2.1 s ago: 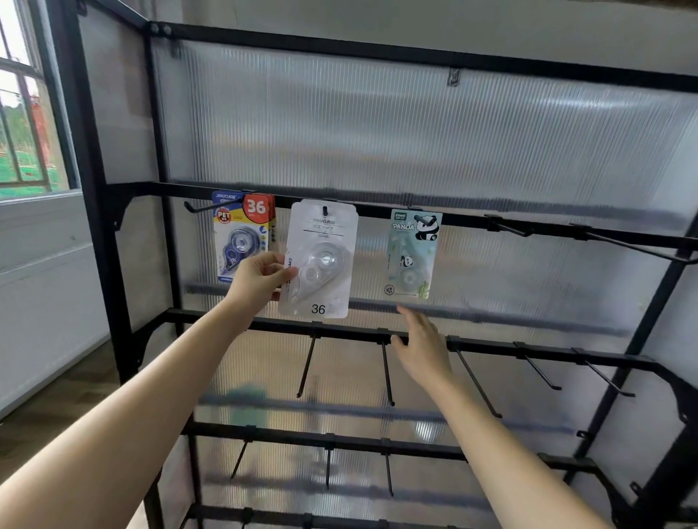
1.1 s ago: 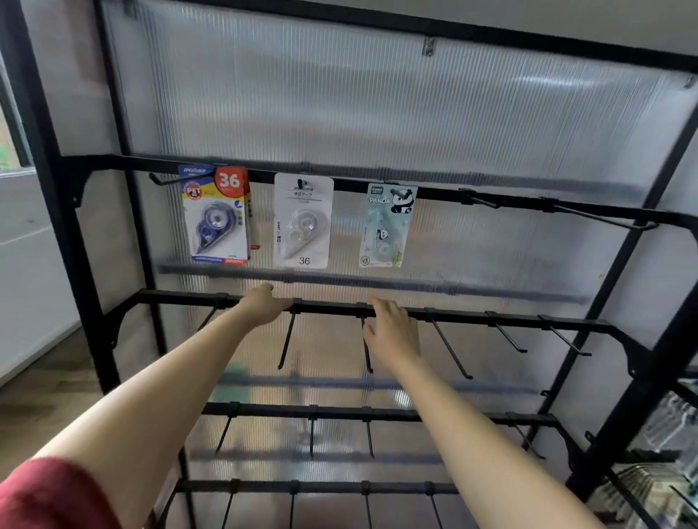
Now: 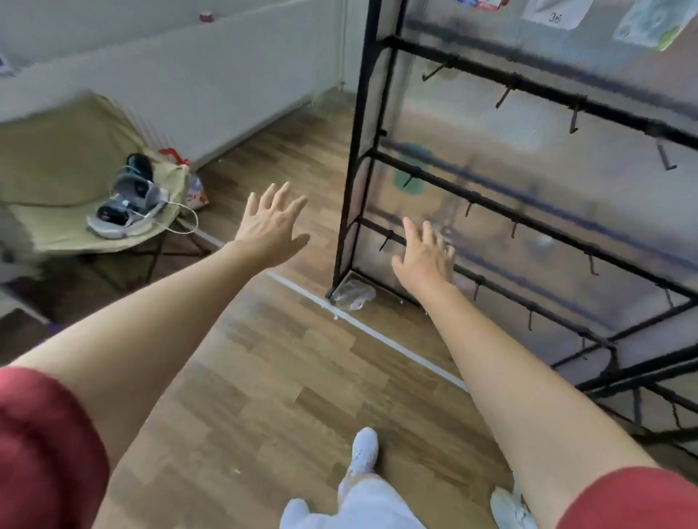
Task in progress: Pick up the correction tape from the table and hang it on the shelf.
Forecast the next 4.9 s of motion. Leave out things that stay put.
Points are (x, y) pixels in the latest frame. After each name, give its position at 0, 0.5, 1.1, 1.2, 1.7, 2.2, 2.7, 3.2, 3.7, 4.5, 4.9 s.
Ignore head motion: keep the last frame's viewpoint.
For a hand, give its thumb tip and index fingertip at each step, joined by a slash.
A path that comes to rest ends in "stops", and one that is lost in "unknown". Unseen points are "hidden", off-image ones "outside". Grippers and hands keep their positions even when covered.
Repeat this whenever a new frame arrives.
left hand: (309, 233)/(303, 191) (64, 355)/(23, 313) outside outside outside outside outside outside outside outside outside
right hand: (398, 252)/(409, 215) (210, 312)/(201, 268) outside outside outside outside outside outside outside outside outside

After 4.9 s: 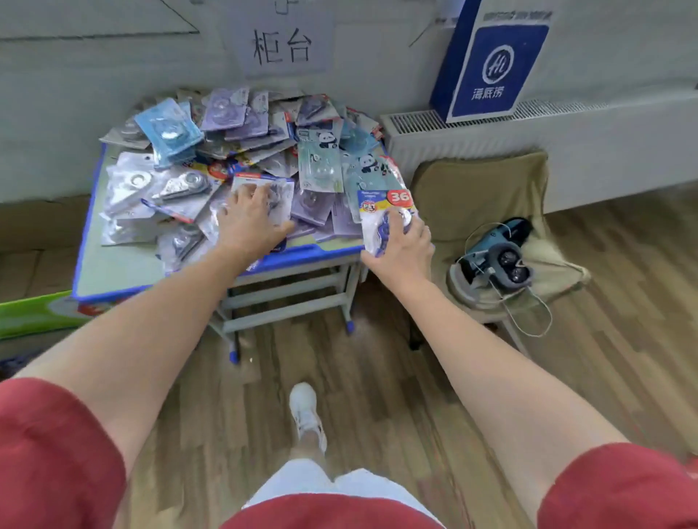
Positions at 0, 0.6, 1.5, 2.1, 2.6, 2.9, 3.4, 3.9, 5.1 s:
red-and-blue 36 pack with dark blue correction tape: (387, 222) (620, 502) hidden hidden hidden hidden hidden hidden hidden
red-and-blue 36 pack with grey correction tape: (264, 209) (469, 374) outside hidden hidden hidden hidden hidden hidden
left hand: (291, 221)/(267, 190) (485, 406)/(476, 357) outside unknown
right hand: (364, 252)/(394, 211) (556, 501)/(628, 477) unknown

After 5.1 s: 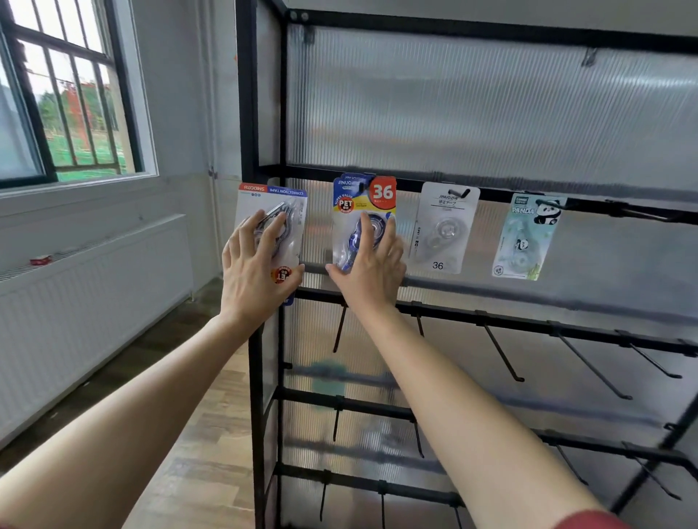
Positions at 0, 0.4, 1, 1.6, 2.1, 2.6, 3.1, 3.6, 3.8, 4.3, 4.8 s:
red-and-blue 36 pack with grey correction tape: (269, 237) (275, 231) (335, 297) (386, 260) (383, 266) (385, 286) (361, 241) (357, 236) (361, 225) stops
left hand: (304, 265)/(280, 212) (305, 260)/(285, 211) (342, 341)/(352, 290) (366, 277)/(317, 227) (356, 267)/(345, 232) (357, 254)/(347, 218) (297, 262)/(282, 207) (294, 258)/(279, 206) (300, 258)/(288, 206) (315, 268)/(303, 219) (351, 356)/(344, 304)
right hand: (326, 261)/(366, 213) (338, 251)/(370, 203) (377, 277)/(372, 266) (419, 285)/(423, 272) (413, 291)/(433, 269) (395, 313)/(394, 292) (369, 269)/(370, 249) (363, 264)/(364, 247) (366, 250)/(370, 240) (374, 255)/(395, 245) (410, 371)/(422, 327)

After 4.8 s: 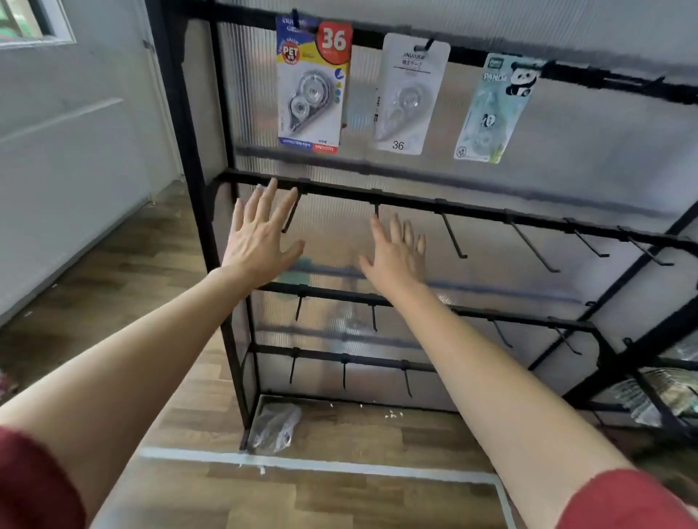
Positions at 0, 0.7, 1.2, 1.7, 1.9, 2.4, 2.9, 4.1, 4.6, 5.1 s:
left hand: (302, 238)/(292, 183) outside/(89, 489) unknown
right hand: (361, 252)/(376, 210) (263, 481)/(248, 416) outside unknown

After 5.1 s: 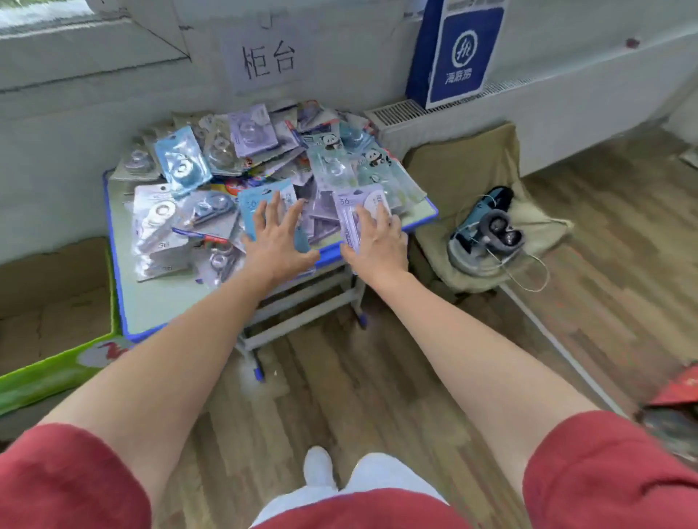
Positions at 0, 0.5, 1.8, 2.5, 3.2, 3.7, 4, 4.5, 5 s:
purple correction tape pack: (363, 216) (690, 414) hidden hidden hidden hidden hidden hidden hidden
light blue correction tape pack: (272, 217) (569, 369) hidden hidden hidden hidden hidden hidden hidden
left hand: (316, 248)/(301, 199) (589, 404)/(597, 339) outside unknown
right hand: (344, 243)/(360, 206) (648, 427)/(684, 400) unknown

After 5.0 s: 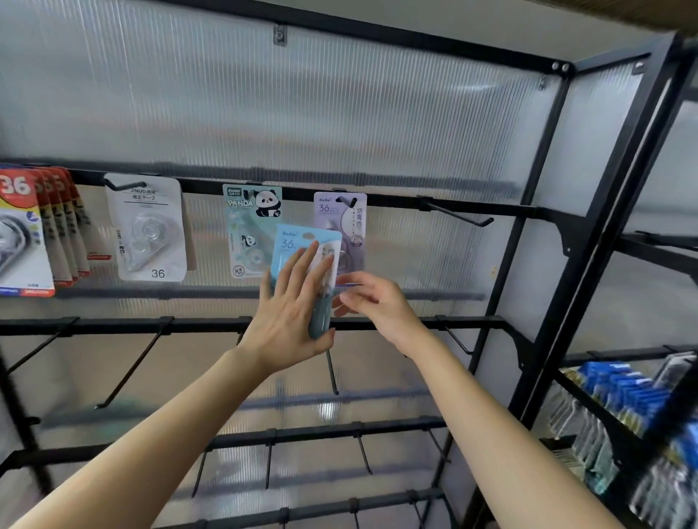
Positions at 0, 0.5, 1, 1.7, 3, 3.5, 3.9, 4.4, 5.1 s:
light blue correction tape pack: (304, 279) (378, 298) (485, 279) (453, 256) (443, 256) hidden hidden hidden hidden
left hand: (334, 331)/(330, 255) (374, 332)/(355, 259) (382, 316)/(367, 258) (364, 323)/(347, 259) (179, 486)/(148, 394) unknown
right hand: (340, 295)/(332, 283) (394, 302)/(388, 292) (500, 287)/(494, 273) (463, 254)/(458, 249) (278, 441)/(300, 362) unknown

